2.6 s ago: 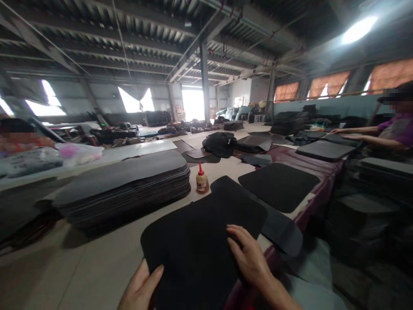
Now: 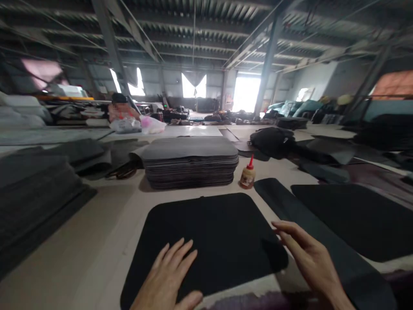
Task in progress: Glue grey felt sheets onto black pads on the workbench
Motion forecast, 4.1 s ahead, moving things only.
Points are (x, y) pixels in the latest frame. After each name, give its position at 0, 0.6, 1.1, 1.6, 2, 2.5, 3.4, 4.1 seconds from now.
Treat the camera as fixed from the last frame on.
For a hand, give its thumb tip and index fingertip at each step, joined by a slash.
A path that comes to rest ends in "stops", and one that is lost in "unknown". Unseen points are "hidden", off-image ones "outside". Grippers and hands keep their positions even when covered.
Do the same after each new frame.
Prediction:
glue bottle with red nozzle: (247, 177) (245, 181) (242, 187) (216, 227) (196, 250) (177, 274) (166, 281) (159, 263)

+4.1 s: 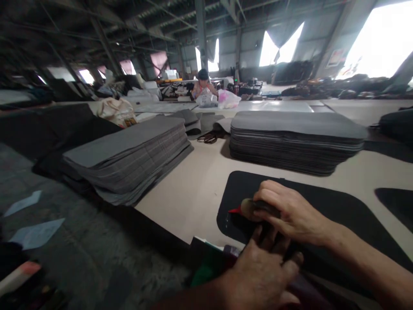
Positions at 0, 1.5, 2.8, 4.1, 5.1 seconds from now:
glue bottle with red nozzle: (257, 210) (257, 192) (256, 181) (331, 177) outside
left hand: (307, 301)/(302, 252) (308, 300)/(302, 253) (307, 296)/(300, 253) (302, 308)/(300, 253) (281, 237)/(267, 202)
right hand: (259, 210)/(259, 209) (257, 192)/(259, 192) (258, 182)/(258, 179) (334, 177)/(330, 171) outside

